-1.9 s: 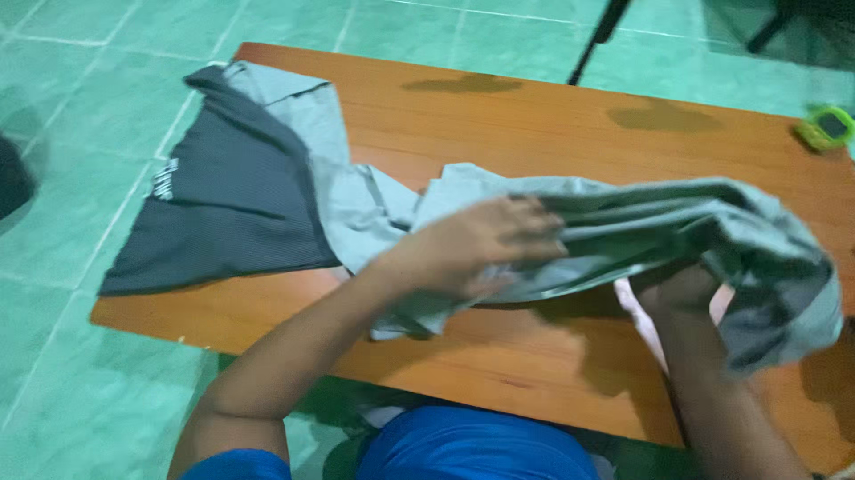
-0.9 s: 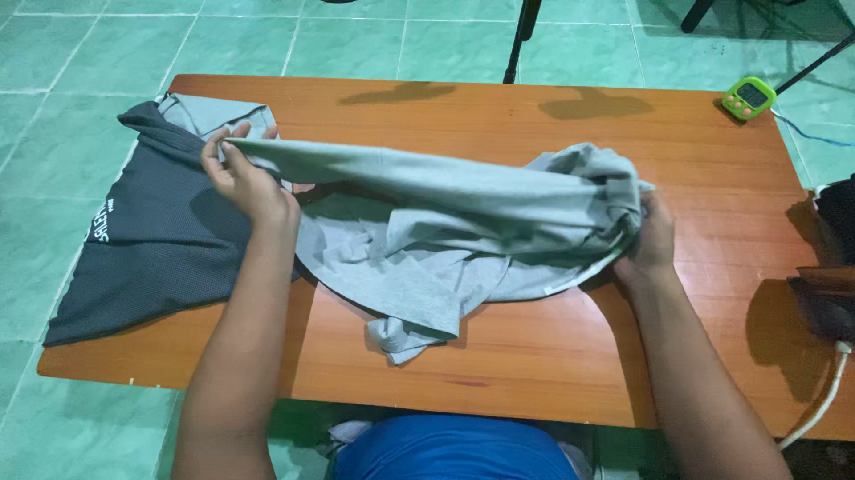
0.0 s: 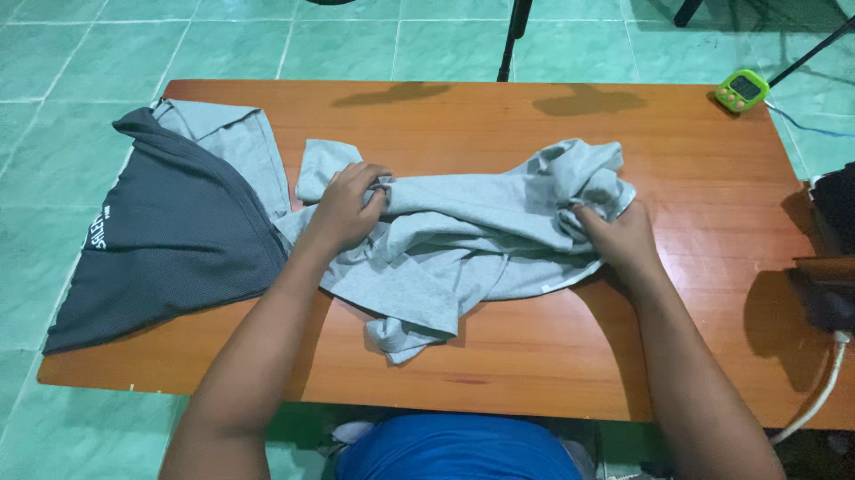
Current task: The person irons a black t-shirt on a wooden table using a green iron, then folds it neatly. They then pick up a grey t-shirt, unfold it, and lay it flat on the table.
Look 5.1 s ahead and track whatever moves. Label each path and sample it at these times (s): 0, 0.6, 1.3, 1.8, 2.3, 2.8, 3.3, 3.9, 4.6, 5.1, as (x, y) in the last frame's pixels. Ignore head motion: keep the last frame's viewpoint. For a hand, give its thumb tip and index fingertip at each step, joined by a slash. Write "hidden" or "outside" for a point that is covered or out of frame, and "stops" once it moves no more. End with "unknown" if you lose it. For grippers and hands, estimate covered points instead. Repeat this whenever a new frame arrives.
grey t-shirt with white Rhude print: (461, 240) (459, 241) (465, 238) (465, 238) (463, 241) (467, 241) (477, 216) (490, 210) (485, 195) (495, 207)
left hand: (382, 193)/(388, 173) (391, 193)/(390, 175) (399, 199)/(399, 189) (399, 201)/(402, 191) (398, 202)/(402, 193) (400, 208)/(400, 200) (326, 153)/(321, 144) (439, 279)/(457, 227) (411, 201)/(418, 210) (431, 260)/(442, 222)
right hand: (573, 209)/(577, 193) (566, 212)/(597, 184) (611, 184)/(616, 188) (609, 183)/(613, 187) (607, 185)/(612, 190) (619, 183)/(620, 185) (723, 181)/(718, 171) (572, 213)/(585, 185) (577, 211)/(574, 205) (648, 169)/(629, 153)

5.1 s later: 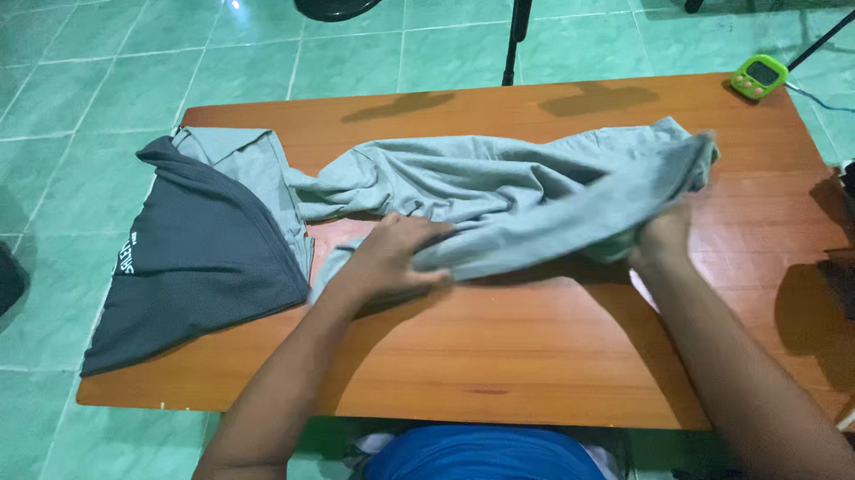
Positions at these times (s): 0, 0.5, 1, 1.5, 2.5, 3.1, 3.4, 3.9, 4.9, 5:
grey t-shirt with white Rhude print: (501, 211) (508, 290) (513, 288) (515, 289) (508, 284) (506, 280) (508, 280) (513, 280) (541, 282) (514, 284)
left hand: (440, 268)/(448, 229) (436, 278)/(448, 269) (410, 205)/(390, 160) (403, 193)/(396, 176) (371, 184)/(376, 171) (376, 188)/(361, 157) (378, 192)/(363, 163) (393, 196)/(396, 183) (395, 295)/(396, 268) (360, 279)/(357, 252)
right hand: (655, 164)/(635, 148) (603, 202)/(598, 180) (647, 158)/(724, 121) (611, 161)/(612, 147) (663, 157)/(681, 163) (691, 141)/(699, 138) (627, 167)/(639, 126) (582, 195)/(615, 172) (721, 204)/(703, 173) (719, 207)/(696, 176)

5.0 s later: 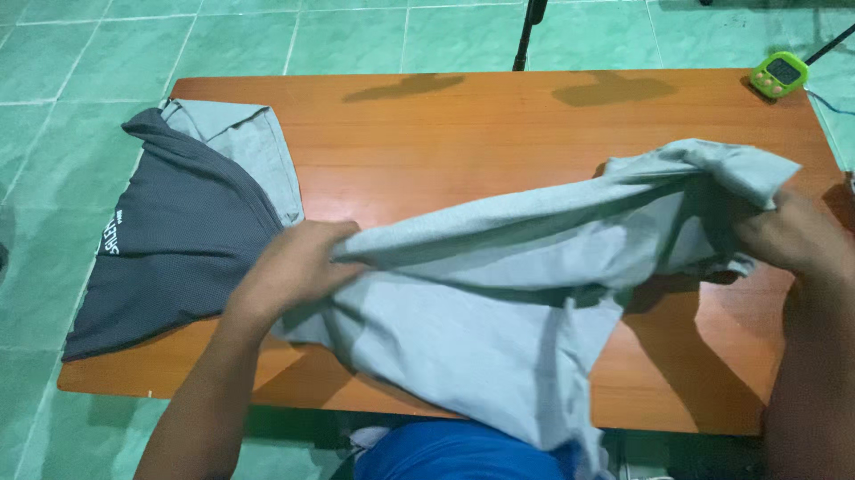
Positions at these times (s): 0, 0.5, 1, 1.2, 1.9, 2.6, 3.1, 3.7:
grey t-shirt with white Rhude print: (521, 280) (520, 268) (530, 146) (538, 79) (511, 258) (495, 266) (490, 284) (499, 267)
left hand: (361, 270)/(360, 241) (299, 231)/(352, 248) (356, 109)/(356, 63) (328, 88)/(332, 35) (311, 379)/(327, 324) (403, 151)/(391, 113) (388, 145)/(381, 123) (386, 150)/(380, 146)
right hand: (738, 208)/(716, 174) (711, 222)/(684, 250) (854, 102)/(733, 47) (796, 90)/(751, 45) (769, 354)/(761, 326) (596, 165)/(612, 131) (572, 198)/(556, 218) (626, 153)/(666, 103)

